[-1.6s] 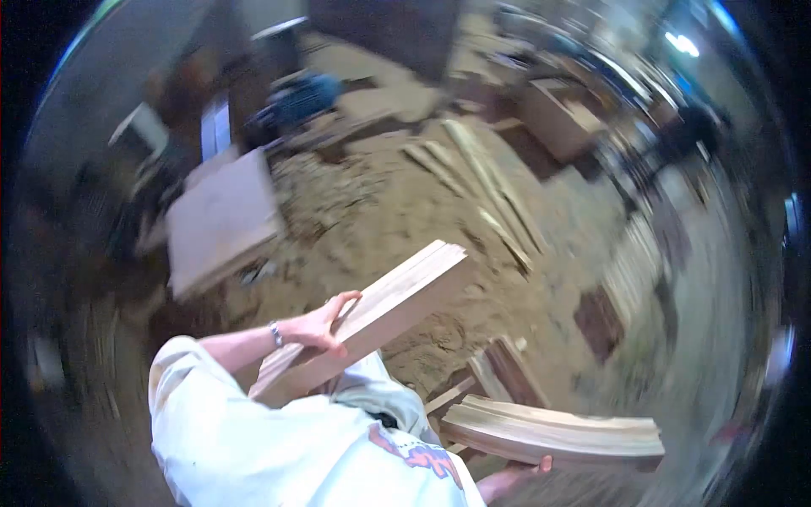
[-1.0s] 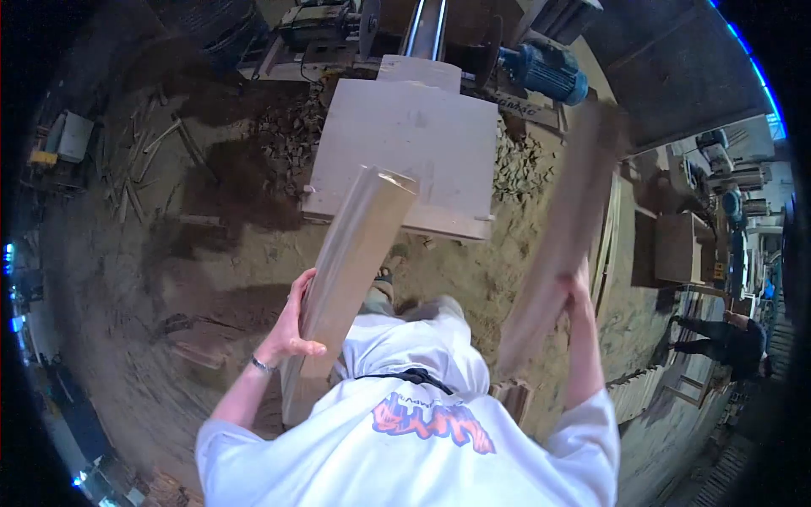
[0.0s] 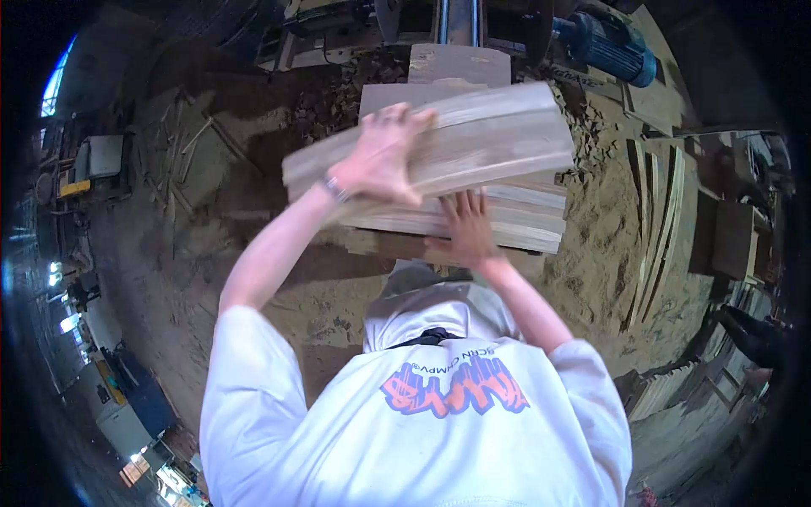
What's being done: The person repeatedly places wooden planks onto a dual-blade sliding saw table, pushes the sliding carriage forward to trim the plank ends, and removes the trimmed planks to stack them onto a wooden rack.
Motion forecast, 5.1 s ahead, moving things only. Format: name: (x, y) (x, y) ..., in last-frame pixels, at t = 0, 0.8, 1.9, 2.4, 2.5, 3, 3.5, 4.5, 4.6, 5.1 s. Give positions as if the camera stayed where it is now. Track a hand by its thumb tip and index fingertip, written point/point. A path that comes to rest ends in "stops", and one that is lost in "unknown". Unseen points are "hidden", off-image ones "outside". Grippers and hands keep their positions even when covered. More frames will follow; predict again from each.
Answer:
bundle of wooden planks: (431, 148) (468, 138) (468, 138) (468, 138) (468, 138) (468, 138) (468, 138) (465, 136) stops
left hand: (411, 197)/(430, 113) (339, 205)/(342, 205) (345, 201)/(345, 195) (342, 193)/(350, 190) (337, 179)/(347, 178) (340, 164)/(352, 167) (343, 161)/(347, 166) (348, 141)/(348, 141) (346, 142)/(347, 142) (348, 126)/(356, 130)
right hand: (430, 242)/(444, 197) (556, 244)/(550, 240) (559, 214)/(555, 219) (565, 207)/(554, 210) (568, 196)/(558, 197) (552, 199)/(549, 199) (564, 182)/(557, 185) (571, 158)/(567, 159) (567, 156)/(565, 157) (569, 147)/(558, 150)

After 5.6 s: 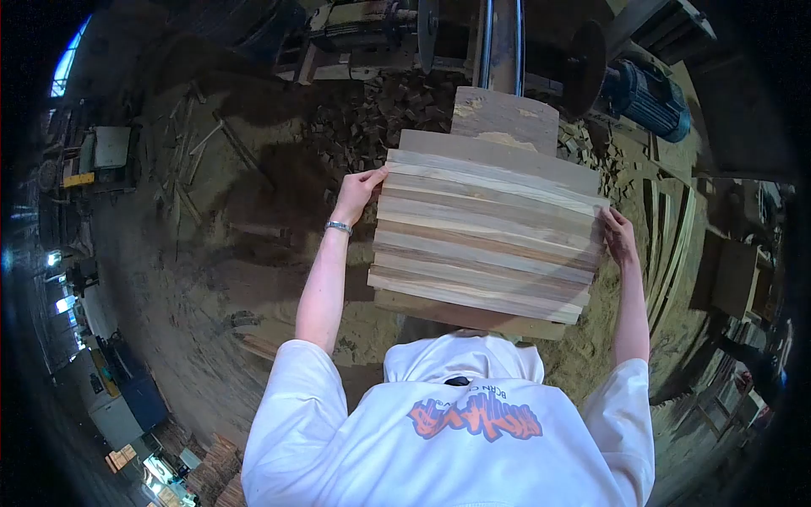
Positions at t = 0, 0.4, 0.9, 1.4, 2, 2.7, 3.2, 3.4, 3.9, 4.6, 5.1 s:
bundle of wooden planks: (495, 196) (495, 197) (494, 198) (496, 197) (496, 197) (496, 197) (494, 197) (497, 198) (503, 136) (511, 39) (511, 27)
bundle of wooden planks: (482, 269) (482, 269) (482, 269) (483, 269) (481, 268) (481, 266) (479, 275) (482, 275) (495, 206) (507, 88) (510, 65)
wooden sliding saw carriage: (503, 133) (503, 133) (503, 133) (503, 133) (503, 133) (503, 133) (505, 129) (504, 129) (508, 76) (511, 5) outside
left hand: (384, 170)/(389, 176) (382, 167)/(388, 167) (390, 164)/(397, 168) (376, 235)/(384, 232) (373, 252)/(378, 248) (366, 273)/(370, 268) (519, 205)/(510, 172) (517, 199)/(506, 166) (521, 125)/(511, 99) (525, 25)/(517, 15) (521, 10)/outside
right hand: (605, 209)/(599, 205) (603, 210)/(595, 207) (601, 218)/(590, 220) (585, 278)/(578, 273) (585, 287)/(579, 280) (580, 302)/(572, 298) (454, 309)/(482, 287) (458, 305)/(483, 285) (474, 238)/(496, 217) (494, 118)/(515, 97) (497, 92)/(517, 72)

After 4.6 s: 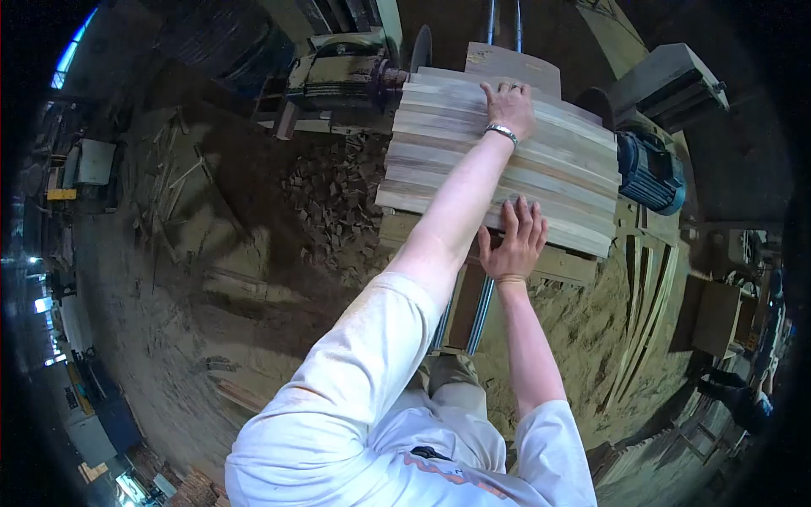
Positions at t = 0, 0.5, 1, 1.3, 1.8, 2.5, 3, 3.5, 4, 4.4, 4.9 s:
bundle of wooden planks: (509, 117) (511, 99) (511, 84) (512, 73) (515, 57) (515, 41) (517, 106) (492, 264) (482, 315) (485, 314) (497, 312)
bundle of wooden planks: (502, 190) (508, 160) (516, 137) (520, 124) (522, 99) (522, 75) (518, 172) (475, 344) (467, 388) (471, 387) (462, 393)
wooden sliding saw carriage: (513, 70) (513, 54) (513, 42) (513, 34) (513, 22) (508, 13) (498, 61) (490, 147) (473, 195) stops
left hand: (528, 103)/(521, 87) (525, 81)/(523, 66) (526, 63)/(522, 52) (525, 52)/(522, 41) (525, 38)/(521, 27) (529, 22)/(520, 11) (535, 90)/(525, 72) (514, 257)/(510, 227) (499, 311)/(503, 283) (495, 318)/(503, 277) (477, 334)/(500, 267)
right hand: (483, 226)/(510, 203) (490, 193)/(515, 170) unknown

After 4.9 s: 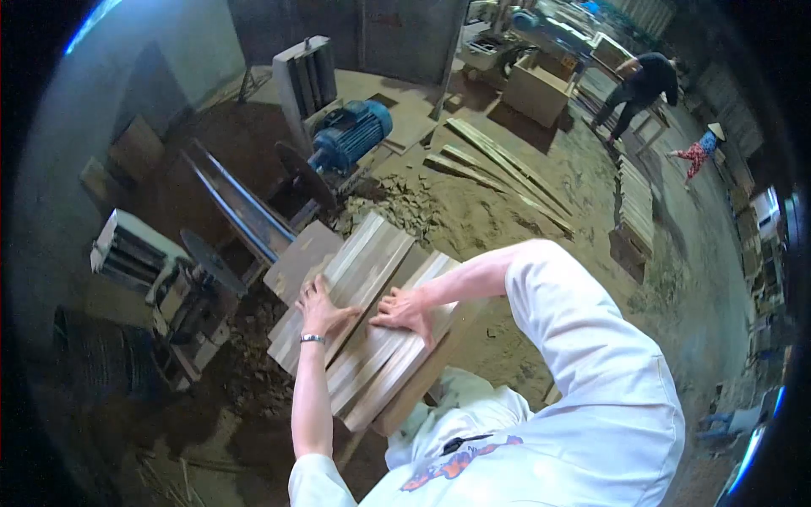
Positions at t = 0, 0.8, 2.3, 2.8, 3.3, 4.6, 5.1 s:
bundle of wooden planks: (340, 289) (399, 261) (578, 416) (565, 427) stops
bundle of wooden planks: (395, 342) (590, 433) (570, 474) (573, 475) (591, 471) (598, 462) (567, 476)
left hand: (357, 312)/(318, 275) (438, 315)/(424, 294) (588, 425)/(591, 409) (566, 437)/(583, 422) (595, 467)/(593, 458) (590, 460)/(583, 451) (570, 455)/(571, 446)
right hand: (434, 344)/(374, 321) (597, 456)/(580, 424) (560, 466)/(563, 487) (562, 465)/(566, 486) (574, 472)/(560, 475) (582, 467)/(576, 468) (541, 491)/(531, 492)

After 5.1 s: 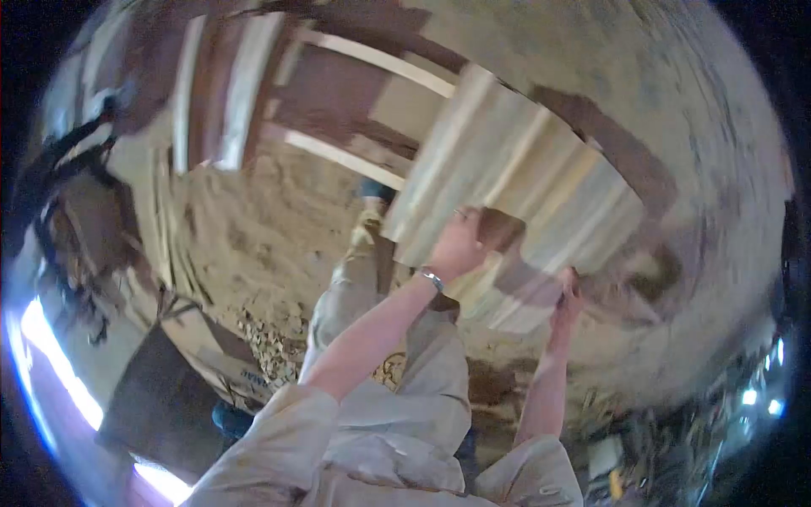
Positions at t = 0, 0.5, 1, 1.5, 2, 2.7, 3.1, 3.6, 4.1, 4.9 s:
bundle of wooden planks: (558, 247) (466, 219) hidden hidden hidden hidden hidden hidden hidden hidden
bundle of wooden planks: (251, 89) (251, 89) (251, 89) (253, 97) (283, 115) (339, 157) (328, 148) (332, 161) (328, 170) (79, 347)
bundle of wooden planks: hidden hidden hidden hidden (224, 84) (284, 86) (301, 83) (296, 83) (275, 91) (276, 448)
left hand: (496, 245)/(481, 209) (271, 216)/(264, 220) (218, 154)/(233, 153) (231, 161)/(228, 161) (195, 121)/(188, 110) (277, 109)/(246, 86) (250, 130)/(237, 145) (245, 134)/(229, 149) (272, 112)/(243, 87) (271, 495)/(253, 454)
right hand: (567, 276)/(566, 275) (465, 221)/(515, 193) (231, 79)/(271, 73) (234, 89)/(267, 83) (259, 124)/(300, 108) (305, 187)/(354, 159) (288, 183)/(342, 156) (296, 190)/(346, 165) (292, 218)/(324, 204) (129, 413)/(53, 291)

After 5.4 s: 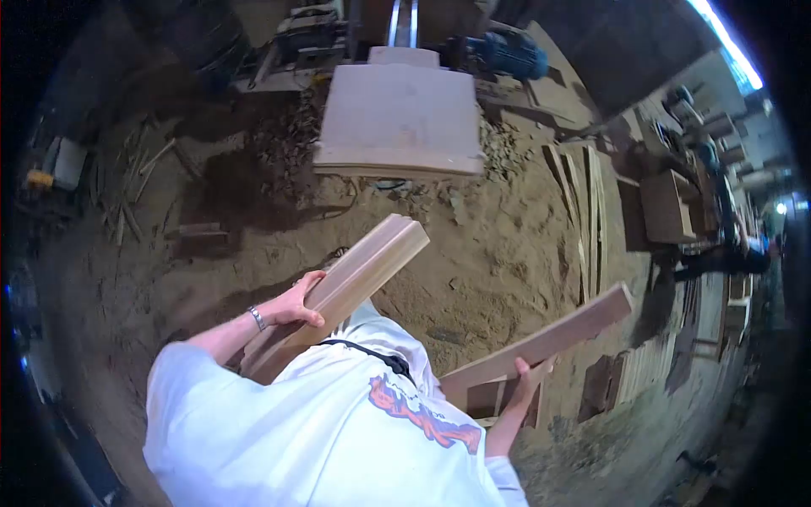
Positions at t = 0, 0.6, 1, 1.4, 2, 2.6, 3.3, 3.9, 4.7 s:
bundle of wooden planks: (539, 345) (404, 99) (405, 113) (419, 115) (411, 147) (410, 133) (407, 132) stops
bundle of wooden planks: (336, 298) (268, 219) (278, 154) (392, 83) (415, 94) stops
left hand: (321, 326)/(325, 275) (256, 230)/(248, 211) (285, 154)/(259, 145) (379, 88)/(383, 52) (405, 73)/(407, 58) (322, 131)/(323, 137) (324, 124)/(325, 130) (327, 116)/(328, 121) (330, 103)/(331, 107)
right hand: (517, 360)/(556, 339) (420, 119)/(403, 70) (406, 134)/(400, 91) (389, 129)/(403, 106) (486, 146)/(489, 158) (494, 147)/(486, 155) (493, 142)/(488, 149) (489, 128)/(486, 136) (487, 117)/(485, 124)

